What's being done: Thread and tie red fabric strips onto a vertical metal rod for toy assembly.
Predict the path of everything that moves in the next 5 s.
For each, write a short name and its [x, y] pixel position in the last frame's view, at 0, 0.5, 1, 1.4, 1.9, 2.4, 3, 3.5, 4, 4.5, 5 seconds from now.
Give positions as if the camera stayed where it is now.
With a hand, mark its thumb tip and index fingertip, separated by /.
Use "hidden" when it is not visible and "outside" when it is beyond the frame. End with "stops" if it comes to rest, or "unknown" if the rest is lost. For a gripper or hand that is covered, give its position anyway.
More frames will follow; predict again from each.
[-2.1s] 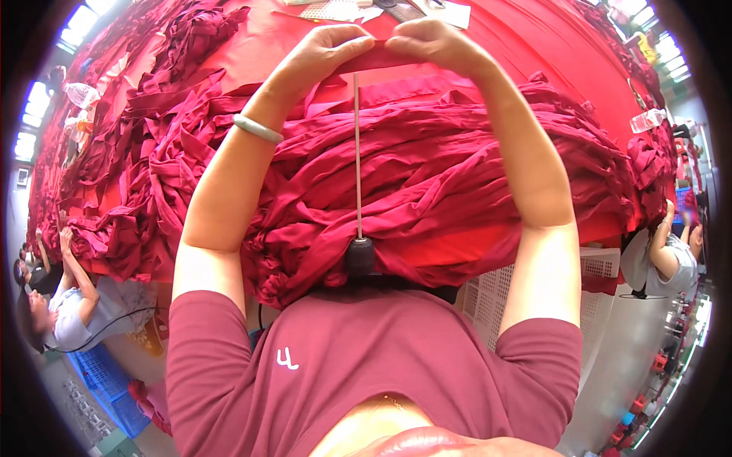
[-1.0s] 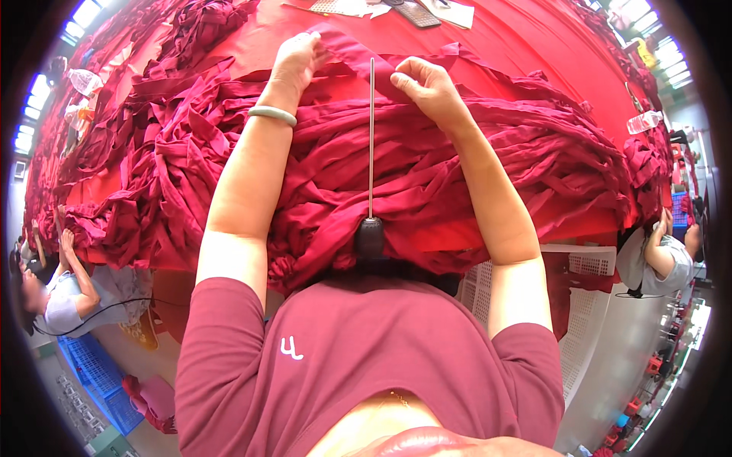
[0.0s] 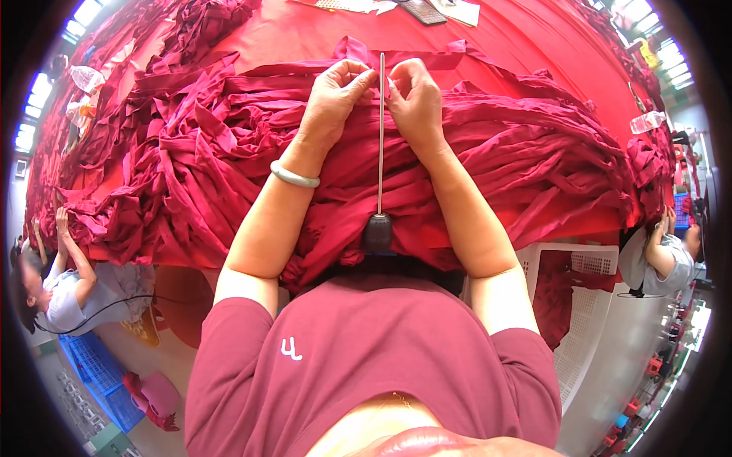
long red fabric tube strip: [377, 78] [379, 74] [381, 59] [386, 64] [375, 67] [380, 88] [386, 108] [380, 120] [378, 102] [379, 144] [373, 98]
left hand: [371, 73]/[374, 73] [372, 75]/[373, 76] [373, 71]/[368, 72] [380, 65]/[383, 67] [371, 86]/[370, 96] [380, 12]/[405, 20] [379, 139]/[398, 151] [378, 57]/[393, 59] [326, 91]/[341, 84] [362, 123]/[362, 132] outside
right hand: [385, 75]/[399, 79] [384, 73]/[391, 74] [392, 72]/[394, 73] [405, 48]/[397, 72] [386, 40]/[375, 68] [375, 160]/[384, 173] [377, 25]/[370, 54] [407, 90]/[390, 114] [372, 108]/[368, 113] [367, 76]/[375, 85] [362, 117]/[366, 126]

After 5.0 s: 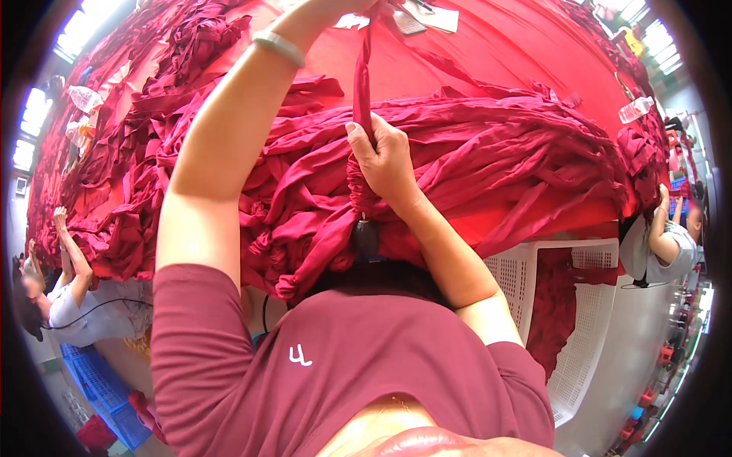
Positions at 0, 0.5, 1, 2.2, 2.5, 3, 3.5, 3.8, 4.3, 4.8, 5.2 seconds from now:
long red fabric tube strip: [361, 109] [370, 115] [375, 143] [370, 145] [370, 154] [370, 153] [366, 131] [366, 134] [366, 157] [373, 157] [373, 160]
left hand: outside/[400, 8] [353, 47]/[353, 85] [374, 109]/[367, 125] [360, 82]/[365, 76] [351, 97]/[357, 87] [344, 80]/[359, 81] outside [365, 9]/[354, 9] [356, 87]/[355, 92] [344, 71]/[352, 67] [368, 75]/[365, 84]
right hand: [351, 126]/[356, 135] [371, 118]/[358, 139] [349, 62]/[356, 46] [372, 113]/[390, 140] [363, 100]/[385, 122] [362, 99]/[380, 116] [367, 112]/[386, 131] [368, 117]/[385, 136] [365, 121]/[383, 137] [359, 98]/[371, 108] [362, 112]/[375, 121]

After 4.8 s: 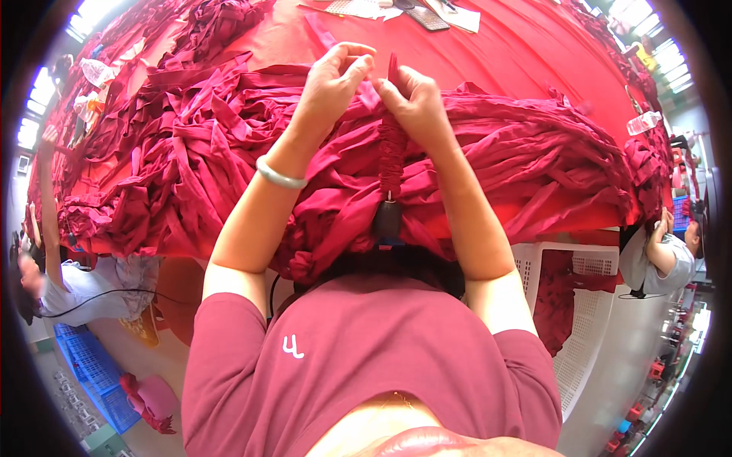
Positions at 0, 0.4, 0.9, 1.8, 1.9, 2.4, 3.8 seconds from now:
long red fabric tube strip: [391, 143] [391, 146] [389, 130] [385, 127] [387, 130] [388, 137] [378, 102]
left hand: [366, 56]/[374, 53] [389, 62]/[386, 71] [373, 42]/[378, 49] [379, 50]/[388, 52] [378, 53]/[384, 53] [376, 59]/[377, 63] [366, 54]/[373, 29]
right hand: [381, 84]/[390, 95] [382, 98]/[394, 108] [382, 75]/[386, 86] [383, 79]/[391, 89] [385, 86]/[393, 93] [389, 97]/[393, 108] [372, 24]/[379, 31]

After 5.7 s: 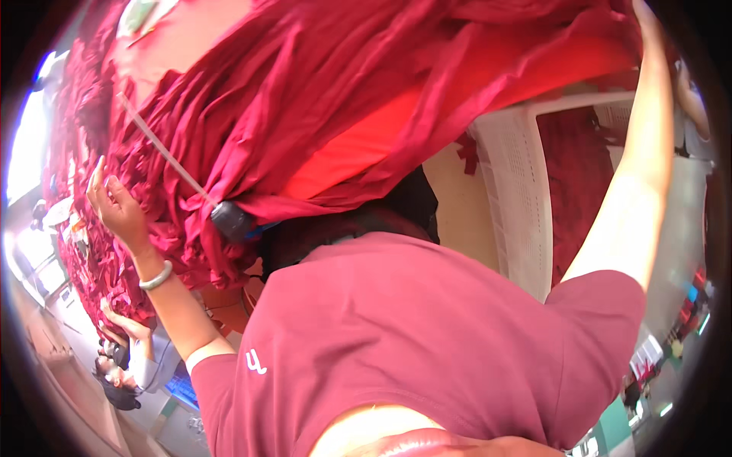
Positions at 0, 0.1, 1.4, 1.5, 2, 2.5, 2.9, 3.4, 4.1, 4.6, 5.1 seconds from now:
large bundle of red fabric strips: [355, 69] [355, 69] [351, 63] [381, 51] [392, 33] [368, 41] [394, 60] [418, 51] [417, 27] stops
left hand: [119, 167]/[110, 149] [111, 164]/[102, 145] outside/[274, 0] outside [345, 125]/[333, 20] [295, 123]/[300, 36] [296, 126]/[256, 37] [298, 126]/[269, 39] [277, 124]/[265, 27] [211, 57]/[214, 52] [174, 37]/[174, 23]

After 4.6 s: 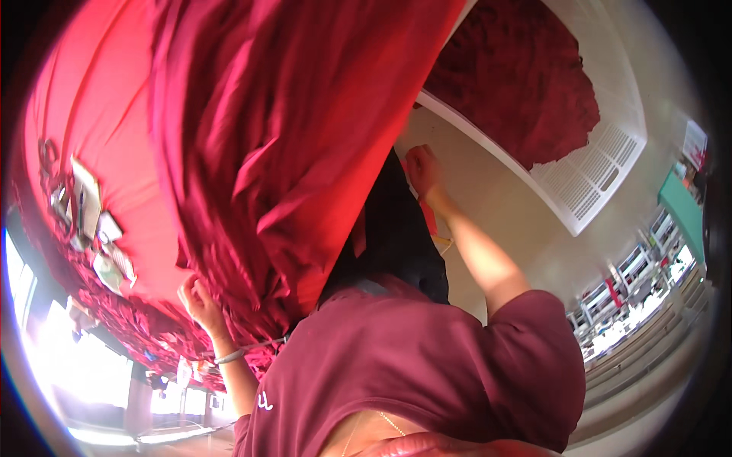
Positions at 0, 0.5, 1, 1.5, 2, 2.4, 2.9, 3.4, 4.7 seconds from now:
large bundle of red fabric strips: [252, 126] [252, 126] [252, 126] [252, 126] [252, 126] [272, 206] [243, 259] hidden [234, 329]
red fabric tie strip: [394, 139] [394, 139] [384, 90] [426, 147] hidden hidden hidden hidden [186, 403]
left hand: [197, 282]/[193, 277] [170, 296]/[158, 290] [173, 286]/[160, 280] [192, 257]/[181, 249] [188, 237]/[195, 224] [200, 225]/[218, 214] unknown
right hand: [413, 155]/[411, 154] [379, 109]/[378, 107] [376, 102]/[374, 99] [435, 140]/[431, 132] [323, 225]/[327, 210] [255, 205]/[257, 209] [194, 228]/[189, 228] [256, 276]/[256, 258] [331, 305]/[342, 291]

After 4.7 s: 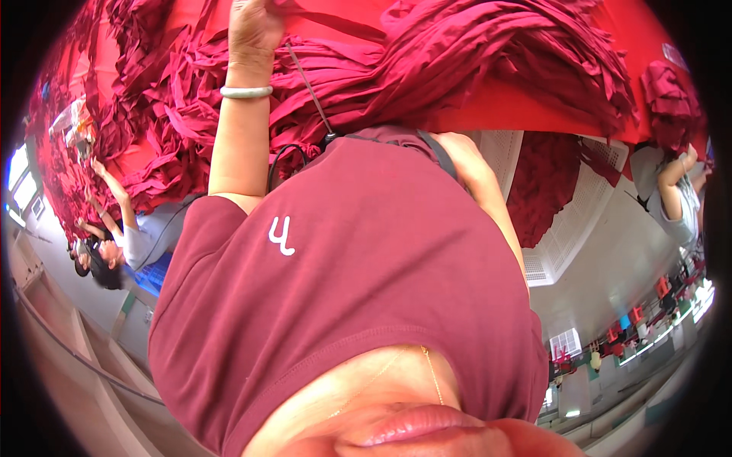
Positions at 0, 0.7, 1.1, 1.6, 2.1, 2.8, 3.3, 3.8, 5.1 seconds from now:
red fabric tie strip: [332, 23] [404, 93] [404, 60] [372, 103] [393, 84] [400, 57] [385, 57] [400, 73] [399, 38]
left hand: outside [408, 91]/[423, 80] [377, 54]/[395, 40] [380, 95]/[395, 92] [379, 81]/[399, 69] outside outside outside [399, 21]/[404, 31]
right hand: [431, 150]/[432, 151] [424, 24]/[387, 14] [421, 55]/[443, 48] [391, 137]/[396, 131] [399, 79]/[390, 68] [442, 106]/[451, 101] [400, 145]/[427, 157] [449, 152]/[466, 161] [406, 50]/[420, 35]

